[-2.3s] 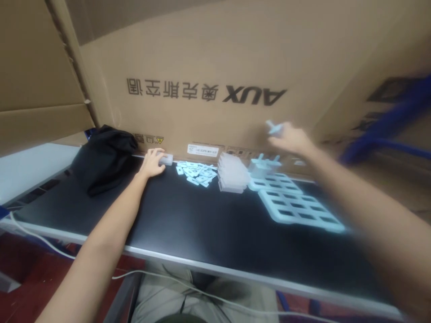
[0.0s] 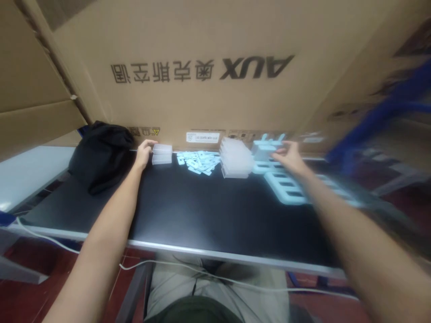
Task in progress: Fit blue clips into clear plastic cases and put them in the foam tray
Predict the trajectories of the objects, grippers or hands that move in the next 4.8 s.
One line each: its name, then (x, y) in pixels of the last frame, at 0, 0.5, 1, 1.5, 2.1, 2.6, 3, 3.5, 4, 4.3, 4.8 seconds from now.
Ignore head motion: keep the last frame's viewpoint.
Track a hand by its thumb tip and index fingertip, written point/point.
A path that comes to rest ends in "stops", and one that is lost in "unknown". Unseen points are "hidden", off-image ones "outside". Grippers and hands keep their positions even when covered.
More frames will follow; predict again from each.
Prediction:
clear plastic case: (261, 153) (267, 152) (277, 146) (226, 134) (202, 143) (158, 155) stops
blue clip: (263, 144) (268, 143) (279, 138) (221, 131) hidden hidden hidden hidden hidden hidden hidden
right hand: (269, 153)/(281, 142) (256, 157)/(268, 162) (267, 148)/(279, 145) (216, 141)/(226, 126) (199, 152)/(202, 139) (161, 161)/(161, 154) (226, 118)/(227, 108) unknown

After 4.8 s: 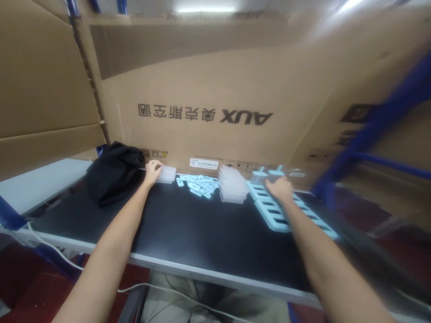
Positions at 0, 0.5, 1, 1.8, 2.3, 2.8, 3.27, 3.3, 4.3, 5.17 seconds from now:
clear plastic case: (258, 179) (236, 172) (214, 164) (200, 173) (168, 182) stops
clear plastic case: (275, 178) (275, 178) (275, 178) (275, 178) (275, 178) (275, 178) (262, 174) (261, 174) (267, 163) (220, 161)
blue clip: (277, 171) (277, 171) (277, 171) (277, 171) (277, 171) (277, 171) (263, 169) (262, 169) (266, 156) (217, 161)
left hand: (161, 170)/(163, 168) (166, 182)/(167, 175) (168, 183)/(167, 175) (168, 183)/(167, 174) (166, 179)/(166, 174) (159, 173)/(160, 171) (182, 141)/(184, 136) (183, 142)/(185, 136) (201, 160)/(200, 159) (176, 158)/(179, 153)

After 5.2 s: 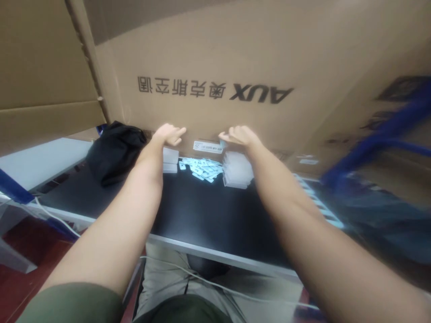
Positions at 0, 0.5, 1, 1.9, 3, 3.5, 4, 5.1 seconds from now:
clear plastic case: (226, 140) (217, 144) (172, 160) (170, 159) hidden hidden hidden hidden
large stack of clear cases: (237, 170) (237, 170) (237, 170) (237, 170) (237, 170) (236, 169) (236, 169) (227, 164)
left hand: (178, 140)/(181, 134) (167, 142)/(169, 137) (161, 138)/(162, 133) (163, 136)/(164, 130) (169, 169)/(167, 165) (169, 175)/(172, 163) (170, 174)/(165, 165) (185, 182)/(183, 159)
right hand: (227, 143)/(223, 136) (213, 153)/(213, 140) (170, 167)/(173, 158) (168, 166)/(172, 155) (245, 181)/(256, 166) (237, 184)/(248, 163) (234, 187)/(252, 163) unknown

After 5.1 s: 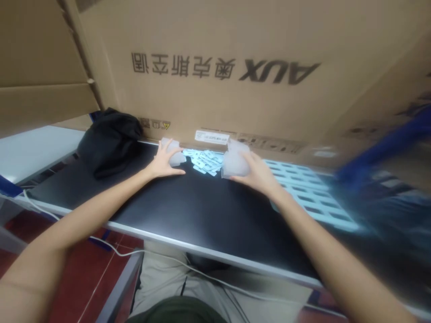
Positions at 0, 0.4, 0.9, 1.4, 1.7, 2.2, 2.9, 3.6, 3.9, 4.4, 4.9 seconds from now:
large stack of clear cases: (232, 156) (229, 154) (229, 154) (217, 142) (211, 142) (226, 159) (227, 163) (220, 163) hidden hidden hidden
clear plastic case: hidden hidden hidden hidden hidden hidden hidden hidden (204, 155) (200, 149) (213, 171)
left hand: (185, 175)/(184, 150) (206, 187)/(210, 160) (205, 174)/(206, 164) (211, 175)/(208, 163) (210, 174)/(209, 165) (210, 175)/(209, 165) (213, 182)/(210, 169) (215, 178)/(213, 167) (207, 165)/(202, 145) (208, 162)/(195, 144) (207, 177)/(209, 161)

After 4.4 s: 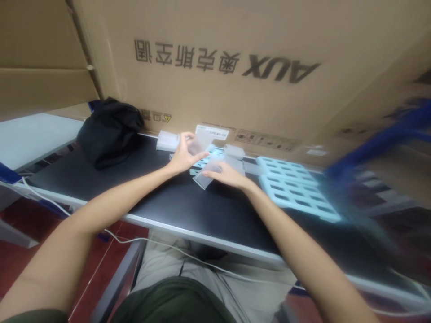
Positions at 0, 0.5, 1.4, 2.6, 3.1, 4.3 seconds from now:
clear plastic case: (201, 142) (212, 164) (212, 174) (212, 175) (214, 143) (228, 151)
left hand: (207, 155)/(195, 137) (205, 170)/(208, 155) (204, 192)/(202, 180) (207, 189)/(204, 180) (204, 154)/(200, 148) (216, 181)/(216, 165)
right hand: (200, 173)/(202, 173) (222, 175)/(224, 169) (212, 180)/(204, 171) (213, 185)/(205, 170) (226, 155)/(224, 139) (222, 164)/(229, 156)

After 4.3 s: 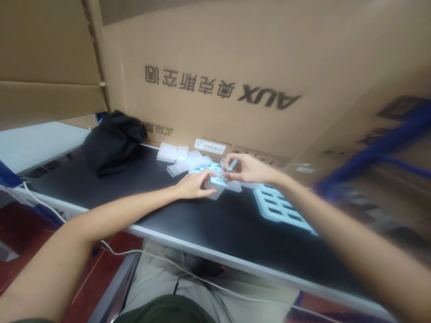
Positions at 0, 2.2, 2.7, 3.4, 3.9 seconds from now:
clear plastic case: (227, 166) hidden hidden (271, 167) (271, 167)
blue clip: (232, 164) hidden hidden (274, 162) (274, 162)
clear plastic case: hidden (233, 173) (233, 173) (235, 166) (245, 170)
left hand: (215, 193)/(215, 178) (205, 187)/(206, 187) (203, 191)/(208, 186) (216, 197)/(216, 188) (224, 181)/(223, 176)

